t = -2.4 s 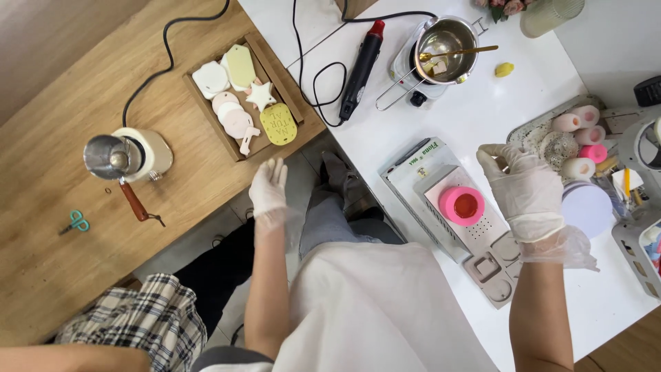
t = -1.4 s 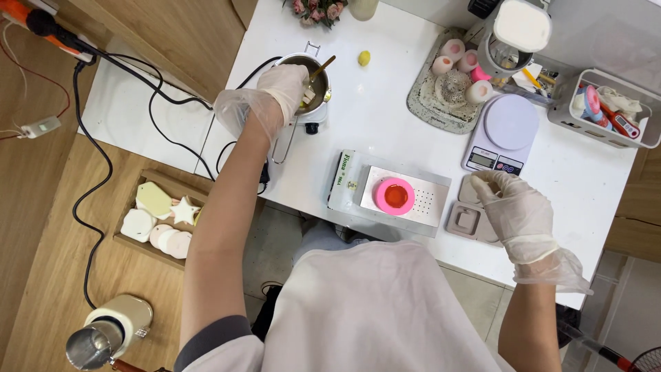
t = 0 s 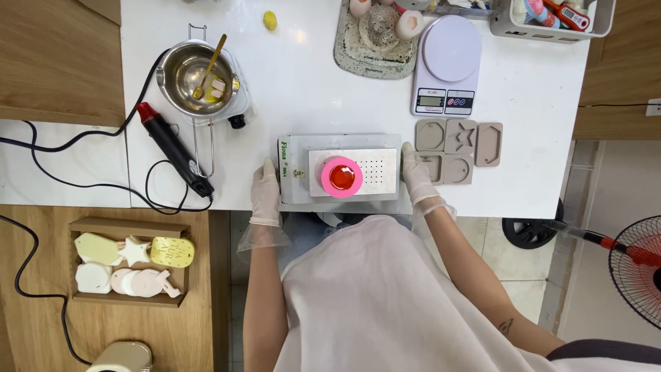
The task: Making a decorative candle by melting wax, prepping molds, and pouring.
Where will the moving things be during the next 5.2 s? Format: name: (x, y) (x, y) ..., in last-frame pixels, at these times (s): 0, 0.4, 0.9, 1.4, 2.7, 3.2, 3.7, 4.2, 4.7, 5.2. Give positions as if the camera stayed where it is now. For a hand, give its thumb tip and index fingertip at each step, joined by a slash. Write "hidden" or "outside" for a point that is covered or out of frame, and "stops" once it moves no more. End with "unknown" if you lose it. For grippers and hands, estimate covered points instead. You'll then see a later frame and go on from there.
flat white box topped with a perforated metal block and pink mold: (340, 174) (339, 174) (338, 174) (339, 173) (340, 152) (341, 138) (341, 126) (343, 128) (343, 128) (337, 124)
left hand: (267, 159)/(268, 167) (274, 149)/(276, 160) (277, 146)/(278, 160) (279, 143)/(282, 159) (279, 122)/(281, 141) (277, 110)/(280, 130) (277, 98)/(281, 119) (277, 104)/(283, 123) (277, 129)/(282, 135) (278, 193)/(281, 193)
right hand: (407, 144)/(403, 152) (403, 136)/(392, 152) (401, 136)/(379, 150) (402, 136)/(379, 151) (402, 108)/(383, 132) (402, 96)/(382, 120) (404, 78)/(379, 103) (400, 86)/(388, 101) (432, 96)/(413, 107) (503, 95)/(478, 100)

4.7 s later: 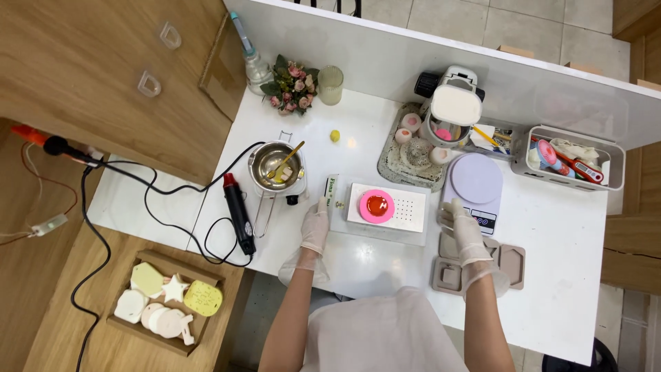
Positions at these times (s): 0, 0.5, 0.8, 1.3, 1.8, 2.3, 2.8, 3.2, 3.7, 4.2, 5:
black heat gun with red nozzle: (239, 214) (239, 214) (239, 214) (239, 214) (222, 221) (234, 229) (252, 233) (317, 232) (325, 230) stops
left hand: (322, 199)/(324, 205) (308, 252)/(310, 254) (306, 274)/(309, 273) (227, 253)/(216, 247) (224, 215)/(208, 217) (222, 214)/(207, 221) (238, 221)/(231, 229) (275, 217)/(250, 195) (252, 203)/(240, 185) (248, 201)/(235, 181) (249, 201)/(236, 179)
right hand: (456, 199)/(440, 205) (515, 209)/(495, 209) (534, 210)/(510, 209) (495, 230)/(472, 226) (295, 246)/(287, 250) (258, 252)/(256, 248) (235, 291)/(242, 223) (289, 265)/(300, 223) (311, 244)/(313, 220) (311, 237)/(314, 215) (306, 235)/(310, 214)

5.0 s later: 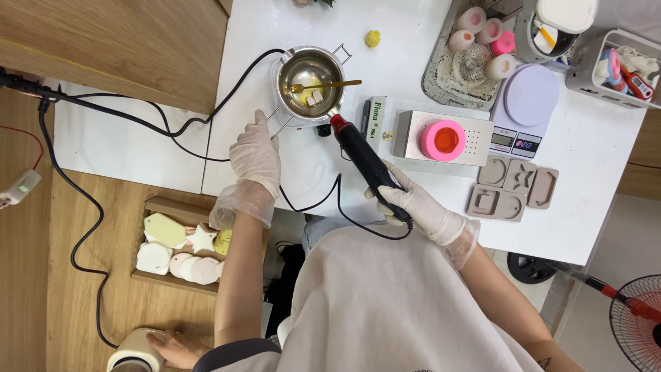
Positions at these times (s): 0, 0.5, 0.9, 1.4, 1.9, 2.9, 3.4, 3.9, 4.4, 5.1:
black heat gun with red nozzle: (370, 167) (377, 161) (380, 158) (376, 161) (374, 165) (381, 140) (376, 121) (366, 107) (373, 108) (367, 154)
steel melting pot with wire handle and gold spoon: (311, 84) (310, 86) (311, 87) (310, 85) (310, 84) (303, 91) (299, 94) (299, 95) (300, 96) (298, 91)
left hand: (276, 139)/(256, 110) (274, 138)/(255, 110) (274, 139)/(256, 111) (272, 139)/(255, 112) (276, 139)/(255, 111) (321, 156)/(304, 166) (322, 157)/(308, 170) (323, 157)/(310, 171) (322, 158)/(310, 171) (278, 149)/(259, 144)
right hand: (382, 190)/(371, 160) (390, 182)/(377, 153) (393, 179)/(378, 152) (394, 176)/(379, 151) (389, 177)/(373, 156) (391, 135)/(378, 142) (383, 110)/(380, 131) (360, 97)/(368, 113) (368, 101)/(377, 114) (370, 182)/(375, 136)

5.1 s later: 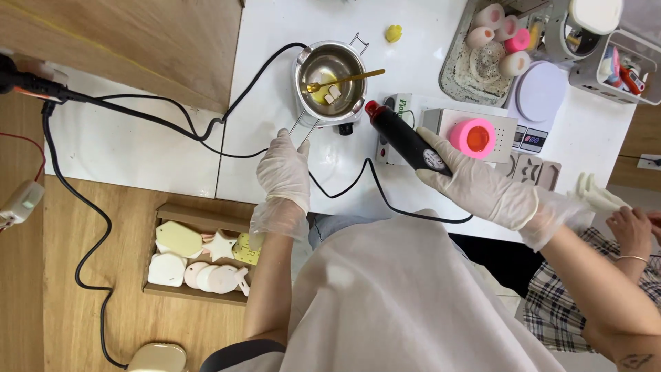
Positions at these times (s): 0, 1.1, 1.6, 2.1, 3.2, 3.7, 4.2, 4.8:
black heat gun with red nozzle: (415, 149) (395, 164) (398, 157) (402, 156) (406, 152) (408, 140) (405, 141) (410, 161)
left hand: (306, 143)/(285, 139) (300, 147)/(275, 124) (300, 147)/(274, 124) (302, 147)/(275, 124) (313, 149)/(286, 139) (331, 146)/(300, 144) (333, 145)/(305, 149) (332, 136)/(301, 137)
right hand: (420, 177)/(421, 130) (406, 197)/(406, 146) (410, 195)/(410, 142) (414, 192)/(416, 138) (416, 183)/(418, 132) (418, 176)/(423, 127) (410, 165)/(414, 127) (425, 185)/(402, 143)

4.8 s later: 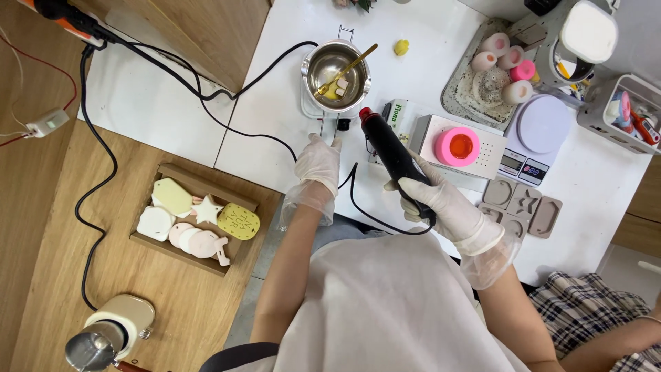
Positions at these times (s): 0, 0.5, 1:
black heat gun with red nozzle: (397, 162) (400, 182) (365, 221)
left hand: (339, 140)/(312, 138) (341, 146)/(301, 128) (303, 187)/(264, 171)
right hand: (404, 184)/(395, 148) (425, 219)/(399, 187) (400, 250)/(366, 214)

